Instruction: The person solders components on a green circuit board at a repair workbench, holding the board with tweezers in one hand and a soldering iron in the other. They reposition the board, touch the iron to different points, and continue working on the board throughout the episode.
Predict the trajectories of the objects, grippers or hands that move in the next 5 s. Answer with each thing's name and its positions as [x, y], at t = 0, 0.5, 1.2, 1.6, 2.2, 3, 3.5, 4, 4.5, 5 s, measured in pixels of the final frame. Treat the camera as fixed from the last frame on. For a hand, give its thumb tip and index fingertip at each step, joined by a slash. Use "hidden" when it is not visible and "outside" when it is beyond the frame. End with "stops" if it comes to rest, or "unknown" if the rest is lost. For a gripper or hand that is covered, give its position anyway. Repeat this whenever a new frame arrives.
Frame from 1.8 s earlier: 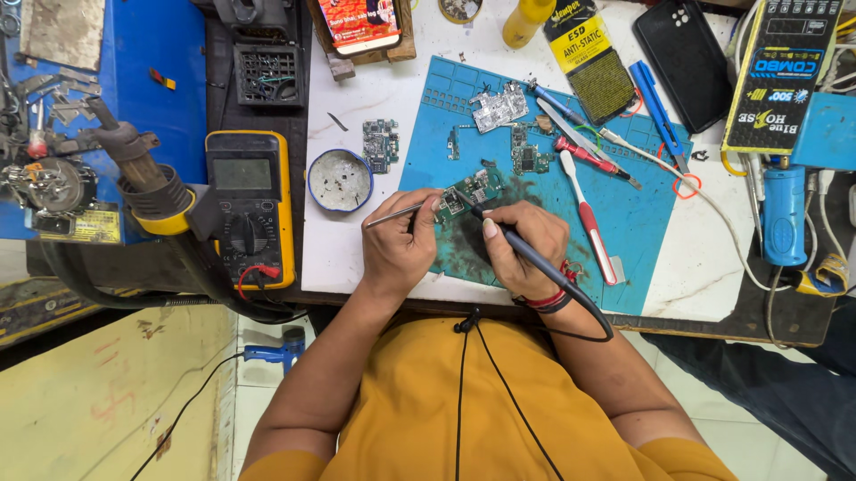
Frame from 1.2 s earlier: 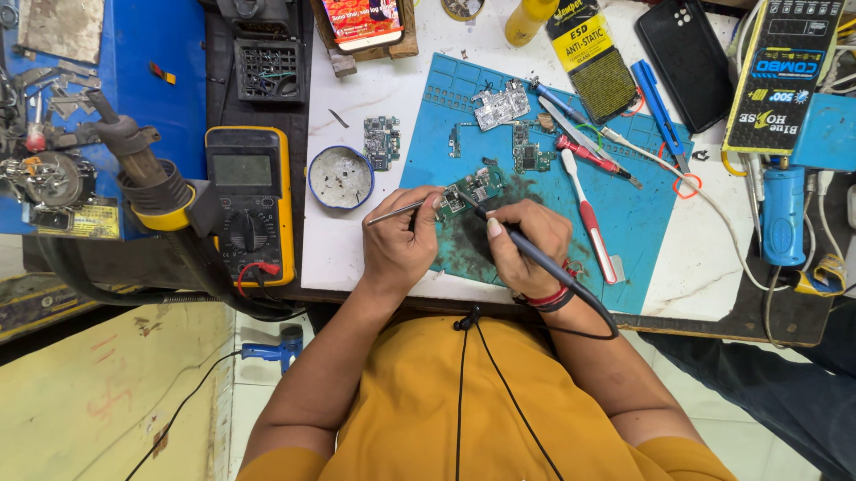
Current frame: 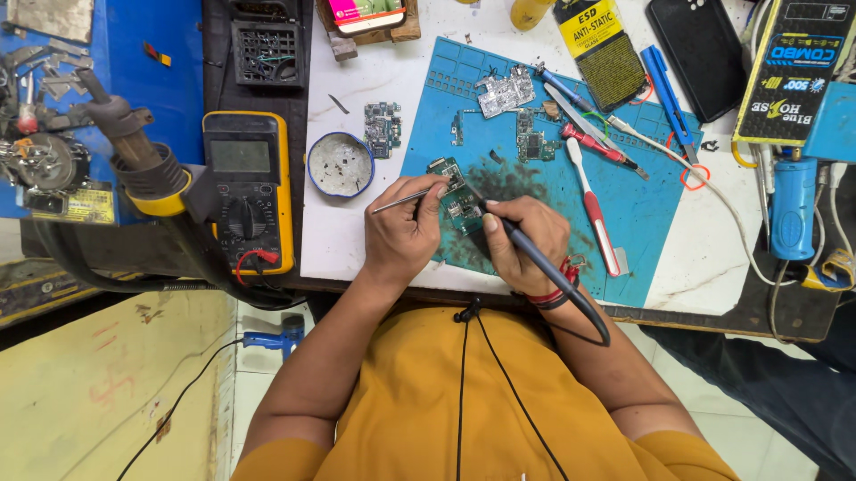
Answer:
dark gray soldering iron: [524, 244] [520, 244] [520, 245] [523, 248] [596, 247] [531, 247] stops
right hand: [487, 214]/[497, 208] [479, 214]/[489, 209] [479, 213]/[490, 210] [478, 214]/[488, 211] [543, 216]/[536, 223] [482, 207]/[492, 208] stops

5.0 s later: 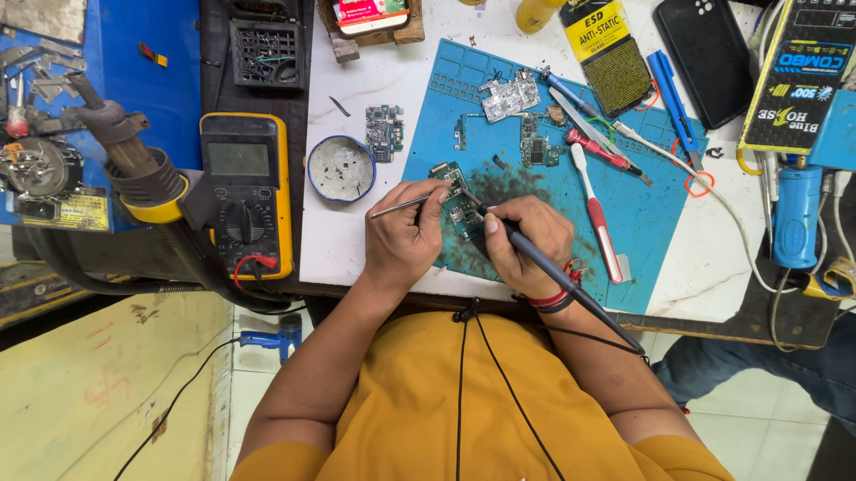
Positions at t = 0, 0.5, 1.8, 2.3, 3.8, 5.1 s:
green circuit board: [456, 196] [458, 196] [483, 188] [468, 186] [456, 192] [457, 192]
dark gray soldering iron: [539, 259] [539, 259] [570, 264] [557, 252] [537, 254] [542, 257]
metal tweezers: [407, 203] [406, 204] [385, 199] [381, 197] [400, 196] [399, 195]
left hand: [441, 188]/[443, 184] [444, 187]/[445, 184] [461, 180]/[462, 178] [445, 183]/[448, 181] stops
right hand: [489, 213]/[499, 214] [489, 214]/[498, 215] [529, 223]/[540, 216] [525, 218]/[532, 211] [487, 212]/[495, 211] [491, 214]/[499, 215]

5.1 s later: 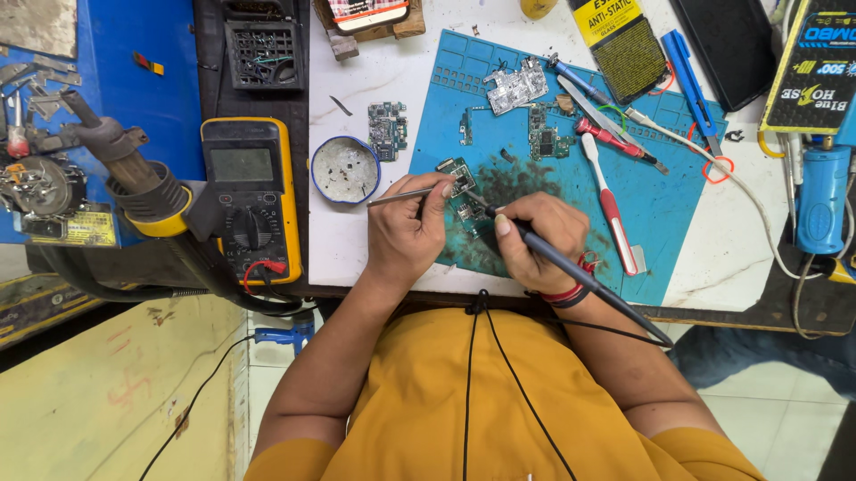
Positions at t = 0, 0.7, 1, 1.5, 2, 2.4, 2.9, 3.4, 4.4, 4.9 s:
green circuit board: [464, 192] [482, 194] [479, 195] [486, 200] [480, 199] [489, 201] [481, 190] stops
dark gray soldering iron: [555, 257] [512, 250] [512, 240] [518, 247] [516, 242] [567, 237] [567, 261] [561, 253] stops
metal tweezers: [405, 195] [405, 188] [366, 226] stops
left hand: [446, 179]/[448, 179] [429, 218]/[406, 207] outside unknown
right hand: [500, 213]/[509, 214] [483, 224]/[502, 194] [485, 225]/[504, 196] [492, 227]/[510, 201] [492, 226]/[505, 199] [542, 209]/[566, 170] [510, 217]/[515, 213] [506, 211]/[513, 209] stops

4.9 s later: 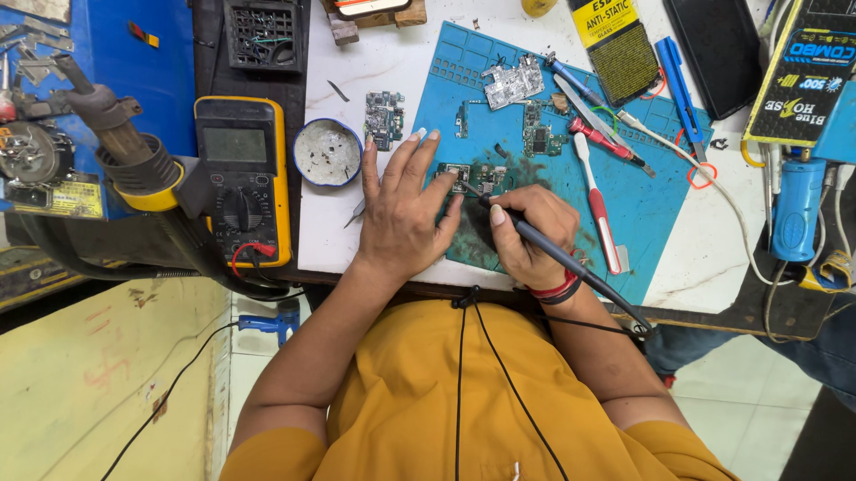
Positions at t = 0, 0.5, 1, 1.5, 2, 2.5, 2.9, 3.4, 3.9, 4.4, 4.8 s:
left hand: [459, 200]/[449, 177] [469, 208]/[440, 185] [464, 208]/[455, 192] stops

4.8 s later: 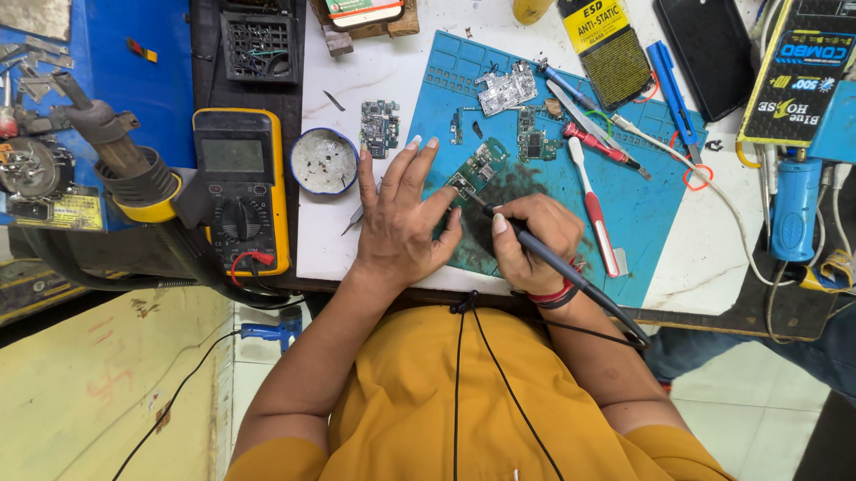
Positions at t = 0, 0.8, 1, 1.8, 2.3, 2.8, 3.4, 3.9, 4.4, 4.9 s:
right hand: [499, 213]/[504, 213] [503, 210]/[508, 210] [501, 214]/[505, 214] [502, 212]/[506, 214] [505, 213]/[507, 215] [505, 214]/[508, 216] [507, 213]/[510, 213] [504, 211]/[508, 213] [509, 208]/[512, 209] [509, 221]/[521, 212]

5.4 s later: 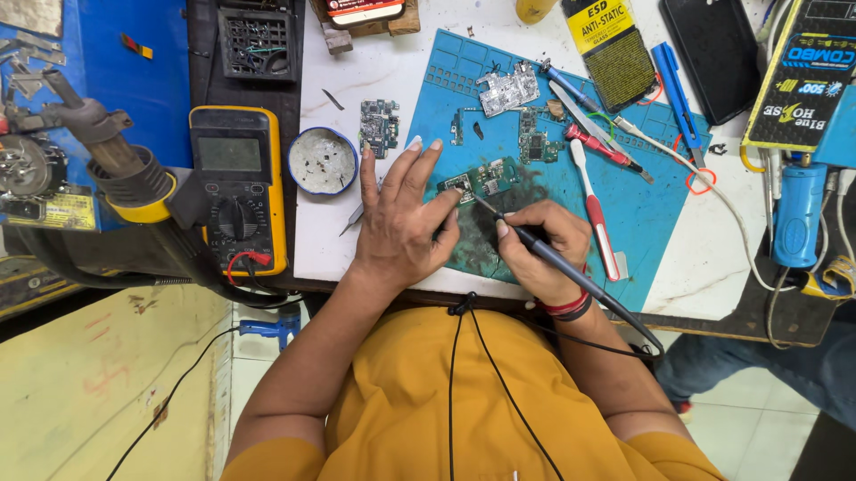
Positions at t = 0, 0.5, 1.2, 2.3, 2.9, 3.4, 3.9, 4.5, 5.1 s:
dark gray soldering iron: [555, 261] [557, 262] [562, 261] [559, 260] [557, 260] [553, 260] [561, 260] [587, 239] [572, 268]
left hand: [454, 215]/[454, 200] [456, 214]/[454, 199] [469, 226]/[458, 200] [463, 222]/[462, 194] [463, 221]/[462, 193] [463, 222]/[462, 194] [462, 226]/[469, 187] [485, 241]/[473, 213] [481, 242]/[474, 213]
right hand: [504, 222]/[513, 219] [506, 224]/[515, 221] [510, 222]/[521, 220] [509, 224]/[519, 222] [504, 225]/[514, 222] [505, 224]/[514, 222] [513, 215]/[525, 208] [554, 211]/[558, 190] [526, 235]/[529, 234]

